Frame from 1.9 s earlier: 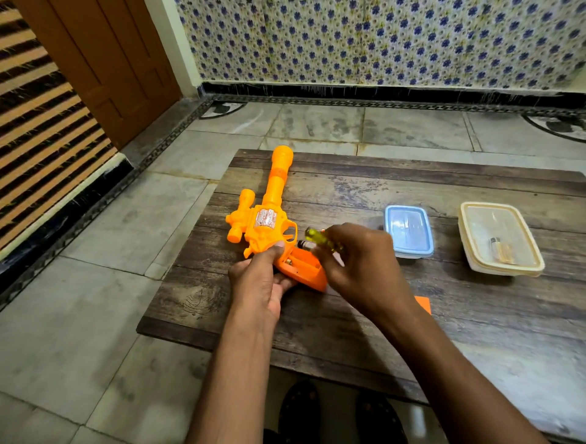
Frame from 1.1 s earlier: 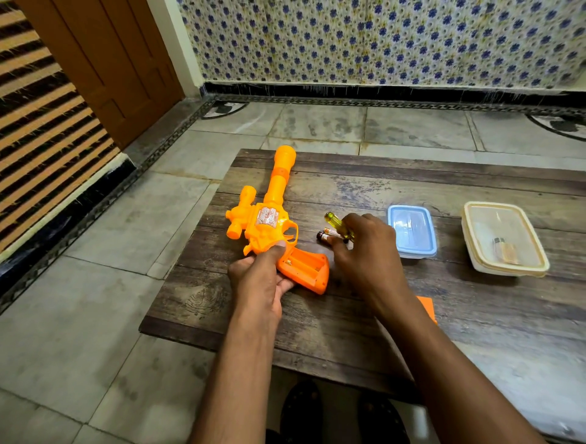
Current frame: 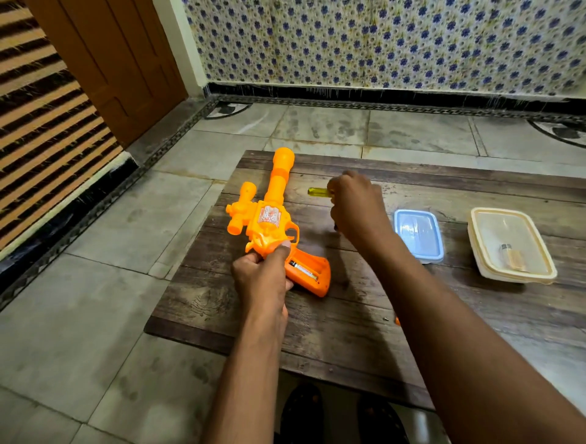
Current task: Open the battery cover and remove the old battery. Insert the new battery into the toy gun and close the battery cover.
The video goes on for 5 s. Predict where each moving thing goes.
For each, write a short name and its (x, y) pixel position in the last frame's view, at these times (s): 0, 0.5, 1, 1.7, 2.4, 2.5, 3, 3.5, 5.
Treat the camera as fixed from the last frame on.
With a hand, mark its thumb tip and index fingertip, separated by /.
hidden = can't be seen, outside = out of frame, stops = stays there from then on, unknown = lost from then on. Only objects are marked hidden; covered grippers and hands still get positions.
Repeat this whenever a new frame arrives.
orange toy gun: (271, 217) (269, 216) (278, 206) (301, 204) (295, 201) (293, 198) (256, 214) (270, 222) (261, 229)
yellow screwdriver: (322, 192) (309, 193) (329, 191) stops
AA battery: (304, 270) (304, 270) (304, 270) hidden hidden hidden (341, 237) (336, 235) (348, 235)
left hand: (288, 243)/(286, 244) (286, 242)/(284, 242) (304, 235)/(281, 236) (335, 233)/(293, 219) (324, 227)/(289, 221) (321, 222)/(285, 217) (281, 227)/(266, 237) (284, 247)/(280, 244) (391, 259)/(410, 238)
right hand: (347, 196)/(334, 190) (324, 194)/(311, 181) (316, 255)/(309, 264) (304, 269)/(290, 255) (297, 275)/(284, 257) (300, 275)/(290, 262) (348, 249)/(337, 233) (342, 238)/(340, 237) (453, 254)/(446, 221)

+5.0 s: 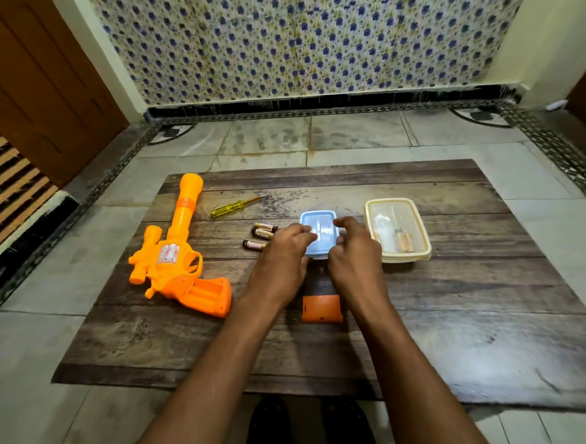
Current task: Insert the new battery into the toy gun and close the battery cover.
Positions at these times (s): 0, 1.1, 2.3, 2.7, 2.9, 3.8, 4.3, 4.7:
small blue lid: (320, 231) (265, 222) (241, 220) (234, 223) (233, 225) (232, 247) (232, 246) (237, 244)
small white container: (320, 245) (277, 232) (260, 241) (255, 243) (254, 244) (307, 225) (304, 231) (309, 233)
left hand: (297, 260)/(312, 238) (259, 235)/(257, 223) (234, 214)/(243, 219) (228, 213)/(238, 248) (226, 214)/(236, 251) (202, 223)/(207, 226) (213, 225)/(215, 229) (221, 229)/(222, 228)
right hand: (343, 248)/(338, 218) (270, 252)/(288, 222) (268, 253)/(262, 220) (268, 252)/(259, 218) (271, 252)/(259, 219) (296, 235)/(327, 216) (297, 248)/(325, 237) (303, 251)/(327, 246)

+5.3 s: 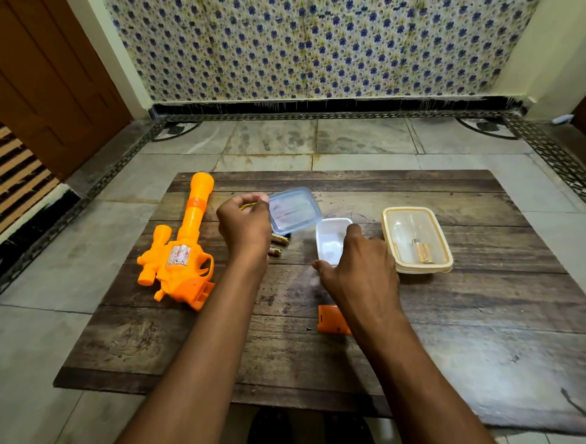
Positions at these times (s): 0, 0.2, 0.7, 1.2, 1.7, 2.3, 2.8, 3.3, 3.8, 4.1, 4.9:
AA battery: (284, 235) (284, 235) (284, 235) (287, 231) (291, 226) (320, 233) (347, 239) (346, 239) (346, 239) (346, 239) hidden
AA battery: (275, 252) (275, 252) (275, 252) hidden hidden hidden (325, 255) (324, 248) (324, 248) (324, 248) hidden
small blue lid: (293, 211) (313, 198) (326, 204) (326, 204) (326, 204) (326, 204) (326, 204) (326, 204) (323, 205) (319, 184) (337, 232)
left hand: (267, 197)/(266, 199) (288, 188)/(289, 185) (293, 196)/(292, 186) (291, 248)/(288, 228) (300, 237)/(297, 226) (335, 216)/(323, 226) (341, 229)/(334, 227) (301, 217)/(310, 213) (306, 222)/(304, 218) (303, 206)/(304, 212) (316, 237)/(312, 249)
right hand: (314, 258)/(348, 233) (313, 257)/(345, 235) (334, 261)/(346, 246) (339, 265)/(344, 250) (340, 246)/(354, 244) (345, 247)/(357, 242) (349, 245)/(359, 240) (347, 246)/(359, 239) (345, 245)/(357, 239) (349, 237)/(361, 239) (354, 231)/(355, 234)

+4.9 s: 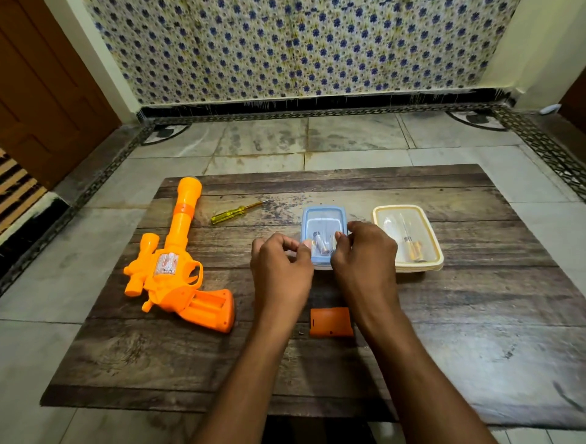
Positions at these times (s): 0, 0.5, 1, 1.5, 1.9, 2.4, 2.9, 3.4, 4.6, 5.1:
small blue lid: (324, 234) (321, 240) (319, 238) (318, 237) (317, 240) (329, 241) (339, 245) stops
small white container: (323, 253) (321, 256) (321, 253) (319, 251) (320, 253) (329, 253) (338, 256) stops
translucent cream lid: (408, 236) (408, 236) (408, 236) (408, 236) (408, 236) (408, 236) (402, 233) (368, 206) (292, 220) (293, 220)
large white container: (409, 246) (409, 246) (409, 246) (409, 246) (409, 246) (409, 246) (400, 246) (368, 218) (291, 234) (292, 237)
left hand: (305, 239)/(301, 252) (309, 243)/(300, 245) (306, 243)/(304, 216) (320, 250)/(306, 216) (318, 250)/(305, 219) (326, 248)/(308, 216) (329, 248)/(315, 216) (346, 213)/(336, 191) (267, 219)/(303, 212) (271, 221)/(303, 212)
right hand: (343, 232)/(345, 235) (338, 241)/(346, 238) (338, 245)/(340, 211) (325, 246)/(339, 210) (329, 246)/(339, 211) (356, 236)/(357, 229) (416, 238)/(429, 249) (398, 213)/(386, 217) (318, 253)/(307, 235) (320, 246)/(310, 232)

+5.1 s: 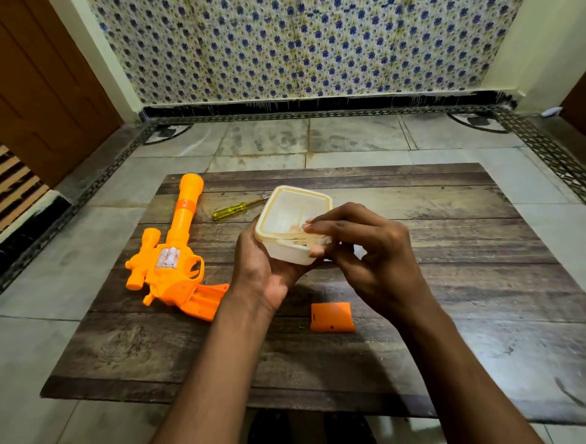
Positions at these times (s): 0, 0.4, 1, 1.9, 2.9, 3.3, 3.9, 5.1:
translucent cream lid: (295, 214) (290, 210) (294, 207) (292, 203) (383, 189) (404, 216) (386, 202) (388, 201)
large white container: (294, 232) (288, 229) (287, 227) (285, 221) (294, 224) (297, 225) (302, 226) (346, 198)
bunch of AA batteries: (299, 233) (299, 233) (299, 233) (299, 233) (299, 233) (299, 233) (299, 233) (386, 249)
left hand: (273, 215)/(305, 206) (263, 211)/(298, 204) (269, 205)/(299, 203) (269, 200)/(282, 201) (268, 202)/(291, 198) (274, 207)/(301, 200) (277, 208)/(305, 201) (319, 178)/(332, 176)
right hand: (322, 240)/(312, 225) (303, 235)/(298, 221) (300, 231)/(295, 221) (285, 229)/(283, 216) (419, 183)/(425, 172) (408, 226)/(432, 219) (396, 214)/(412, 208) (389, 223)/(376, 215)

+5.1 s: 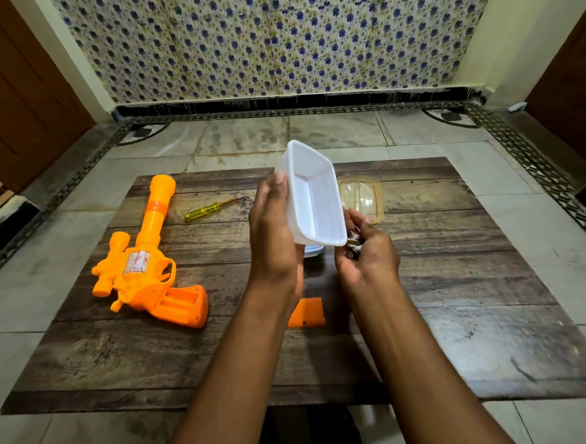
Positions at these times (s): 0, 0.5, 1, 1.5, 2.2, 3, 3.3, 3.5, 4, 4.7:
large white container: (311, 195) (361, 227) (370, 249) stops
bunch of AA batteries: (353, 244) (370, 242) (388, 241) (407, 239) (322, 251) (235, 263) (214, 249) (200, 256) (190, 267) hidden
left hand: (283, 176)/(297, 174) (349, 190)/(331, 202) (381, 266)/(347, 218) (366, 255)/(345, 226) (165, 262)/(137, 255) (165, 257)/(104, 282) (169, 264)/(147, 259) (169, 267)/(149, 261) (172, 266)/(153, 266) (174, 265)/(151, 261)
right hand: (358, 218)/(344, 210) (366, 210)/(372, 228) (386, 234)/(393, 249) (398, 200)/(382, 210) (271, 234)/(265, 236) (221, 247)/(222, 243) (206, 243)/(213, 241) (183, 260)/(193, 254) (186, 277)/(180, 264) (194, 283)/(186, 287)

